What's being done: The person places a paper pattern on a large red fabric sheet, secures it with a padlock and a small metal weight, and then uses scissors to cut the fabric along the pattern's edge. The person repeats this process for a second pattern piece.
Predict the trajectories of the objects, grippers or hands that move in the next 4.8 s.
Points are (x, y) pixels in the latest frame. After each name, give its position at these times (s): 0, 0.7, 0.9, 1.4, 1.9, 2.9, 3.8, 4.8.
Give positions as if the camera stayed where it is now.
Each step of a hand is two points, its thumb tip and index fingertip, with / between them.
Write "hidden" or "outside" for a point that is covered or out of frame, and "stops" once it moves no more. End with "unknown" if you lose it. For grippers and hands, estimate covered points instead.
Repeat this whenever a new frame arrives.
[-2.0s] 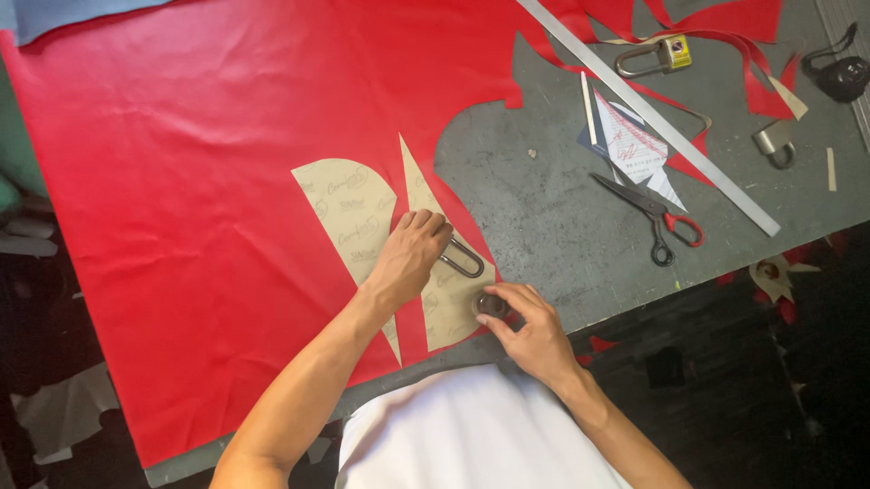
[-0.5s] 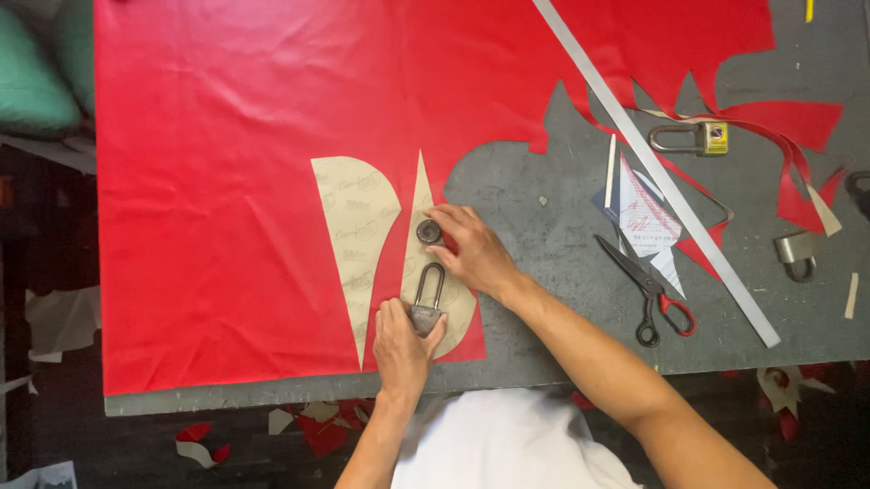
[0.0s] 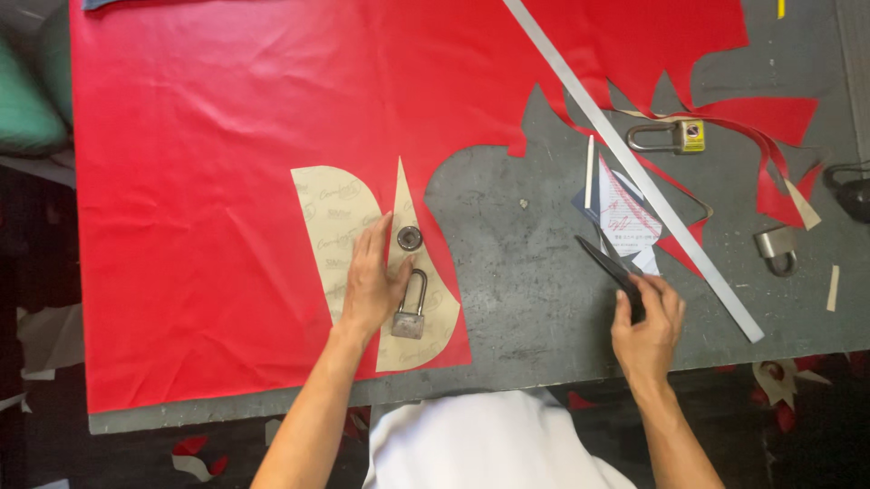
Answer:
small round metal weight: (409, 239) (406, 237) (468, 232) stops
scissors with red and black handles: (621, 277) (623, 284) (632, 291) (487, 430) (460, 436) (454, 430) (446, 439) (439, 409)
left hand: (409, 260)/(388, 216) (411, 250)/(410, 219) (403, 254)/(415, 215) (428, 339)/(453, 327) (438, 348)/(469, 344) (442, 347)/(466, 344) (463, 356)/(490, 331) (455, 342)/(486, 317)
right hand: (616, 295)/(629, 276) (630, 328)/(641, 296) (635, 333)/(653, 294) (481, 486)/(480, 462) outside/(438, 472) (417, 482)/(430, 467) (412, 464)/(421, 455) (412, 437)/(421, 429)

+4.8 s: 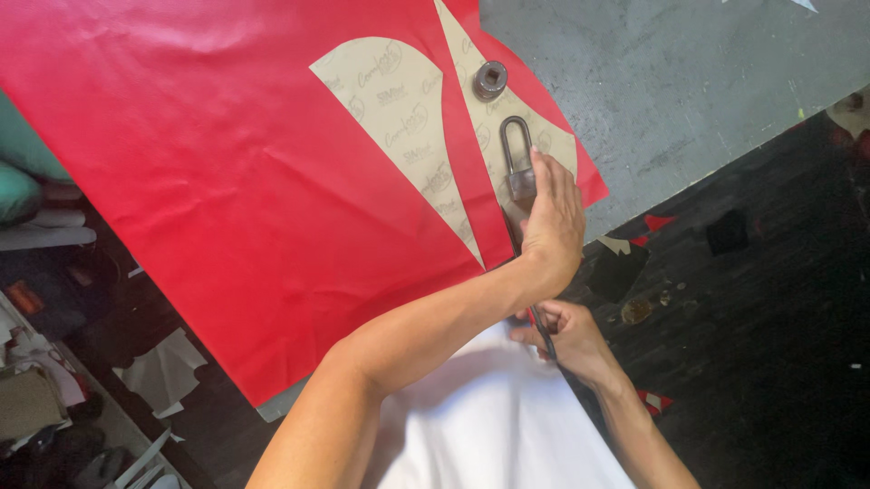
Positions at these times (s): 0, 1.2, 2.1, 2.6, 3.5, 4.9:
scissors with red and black handles: (530, 302) (516, 237) (546, 350) (493, 310) (476, 294) (486, 289)
left hand: (521, 223)/(548, 180) (544, 254)/(555, 185) (522, 228)/(560, 189) (528, 228)/(564, 200) (512, 241)/(558, 202) (512, 242)/(560, 201)
right hand: (511, 335)/(518, 323) (515, 289)/(525, 275) (538, 387)/(527, 372) (463, 337)/(457, 326) (431, 299)/(431, 307) (443, 295)/(442, 308)

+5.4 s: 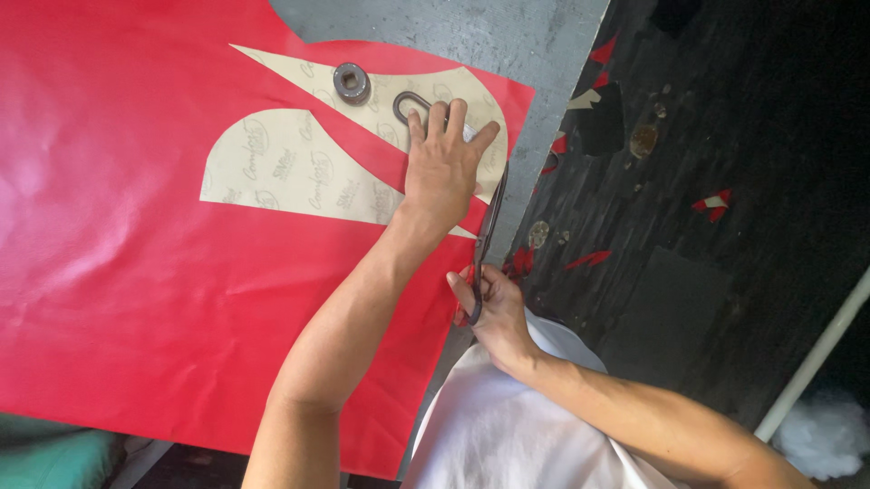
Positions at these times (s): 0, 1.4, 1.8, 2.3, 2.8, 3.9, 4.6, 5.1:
scissors with red and black handles: (484, 244) (500, 233) (504, 231) (507, 225) (508, 223) (527, 201) (534, 185) (532, 171)
left hand: (473, 189)/(494, 125) (470, 189)/(488, 125) (466, 188)/(481, 120) (466, 195)/(482, 128) (468, 197)/(484, 128) (466, 196)/(468, 115) (454, 199)/(466, 124) (455, 200)/(465, 123)
right hand: (451, 277)/(458, 285) (473, 269)/(482, 271) (480, 269)/(490, 272) (485, 266)/(495, 267) (487, 266)/(497, 267) (519, 249)/(528, 244) (534, 236)/(547, 225) (536, 222)/(550, 210)

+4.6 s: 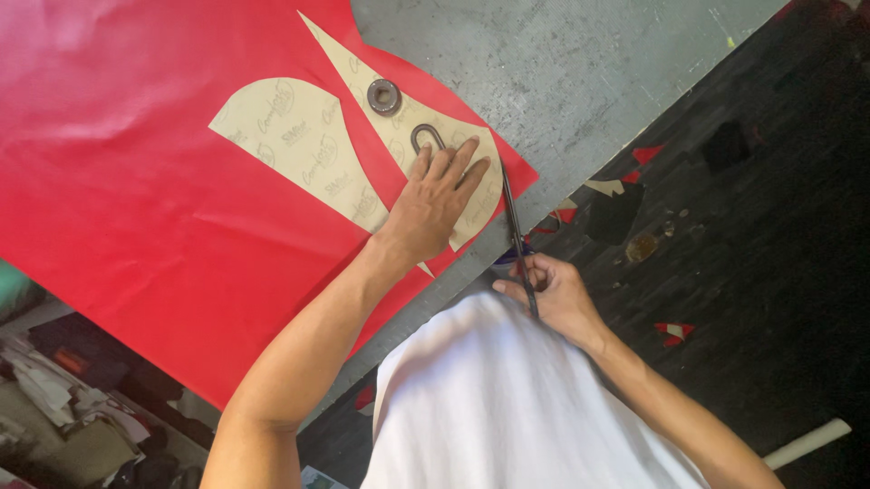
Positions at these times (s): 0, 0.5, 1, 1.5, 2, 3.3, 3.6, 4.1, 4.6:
small round metal weight: (385, 96) (385, 96) (385, 96) (385, 96) (356, 114) (358, 129) (354, 130) (352, 130) (347, 144)
scissors with red and black handles: (517, 239) (521, 226) (525, 220) (531, 202) (558, 196) (563, 185) (561, 185) (563, 184) (561, 178)
left hand: (440, 221)/(481, 159) (441, 222)/(481, 158) (442, 225)/(482, 156) (461, 213)/(472, 145) (393, 132)/(344, 84) (396, 155)/(370, 114) (394, 157)/(370, 119) (398, 150)/(371, 110) (397, 154)/(366, 107)
right hand: (497, 286)/(512, 280) (504, 275)/(521, 268) (509, 268)/(524, 257) (527, 258)/(537, 248) (581, 249)/(581, 233) (589, 234)/(588, 220) (587, 233)/(585, 218) (591, 236)/(585, 221) (591, 229)/(586, 207)

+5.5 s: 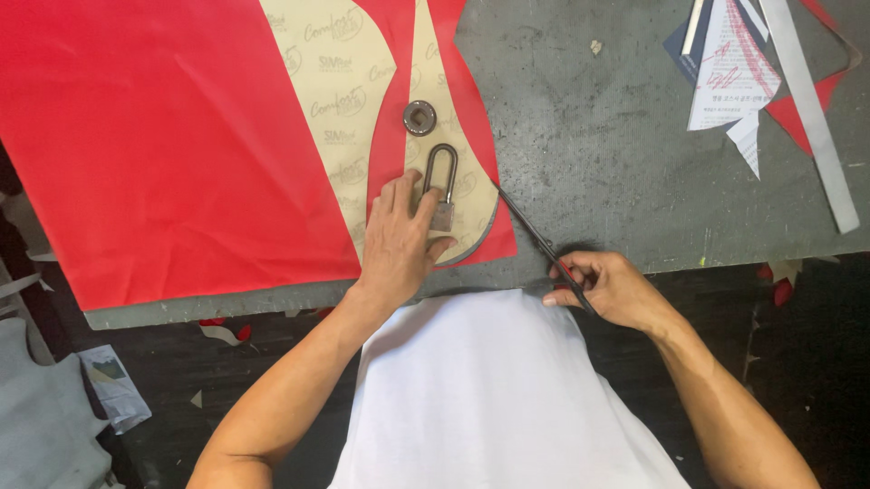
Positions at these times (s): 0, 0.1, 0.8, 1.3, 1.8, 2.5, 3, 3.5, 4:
long-shackle steel padlock: (439, 189) (439, 189) (441, 207) (452, 212) stops
scissors with red and black handles: (546, 250) (547, 250) (537, 240) (536, 232) (531, 218) (523, 201) (516, 194) (509, 186) (499, 173)
left hand: (450, 245)/(440, 190) (450, 245)/(439, 193) (460, 255)/(438, 209) (452, 146)/(442, 87) (457, 147)/(452, 82) (433, 82)/(441, 34) (436, 98)/(441, 33) stops
right hand: (547, 303)/(554, 283) (547, 303)/(555, 286) (531, 293)/(542, 273) (525, 284)/(538, 267) (519, 272)/(531, 258) (510, 262)/(525, 249) (501, 259)/(517, 242) (486, 246)/(503, 233) (475, 233)/(499, 224)

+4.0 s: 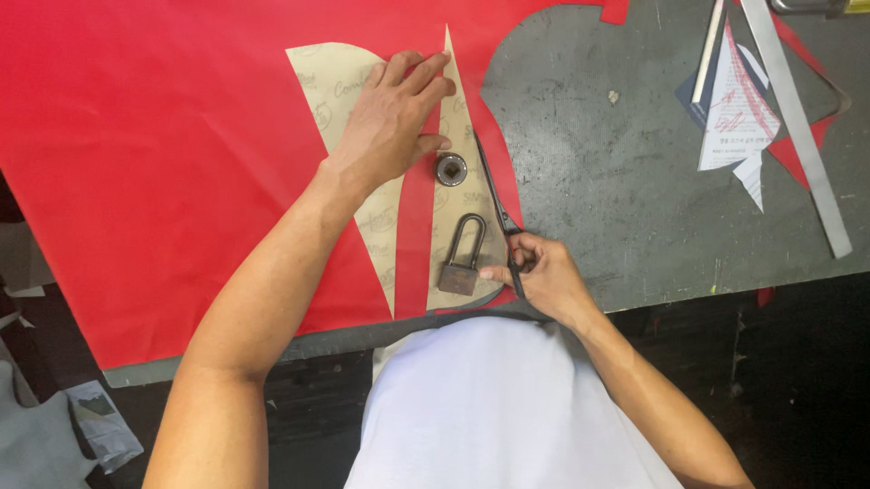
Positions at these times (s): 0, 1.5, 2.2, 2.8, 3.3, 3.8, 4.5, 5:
scissors with red and black handles: (503, 217) (486, 175) (477, 156) (473, 139) (470, 128) (473, 115) (466, 153) (447, 137)
left hand: (442, 149)/(449, 93) (440, 149)/(444, 77) (440, 149)/(442, 73) (439, 151)/(446, 68) (438, 153)/(445, 72) (441, 147)/(449, 64) stops
right hand: (480, 274)/(503, 266) (463, 231)/(485, 226) (454, 210)/(473, 209) (449, 195)/(467, 193) (448, 185)/(469, 184) (448, 172)/(472, 170) (445, 213)/(489, 153) (442, 180)/(471, 128)

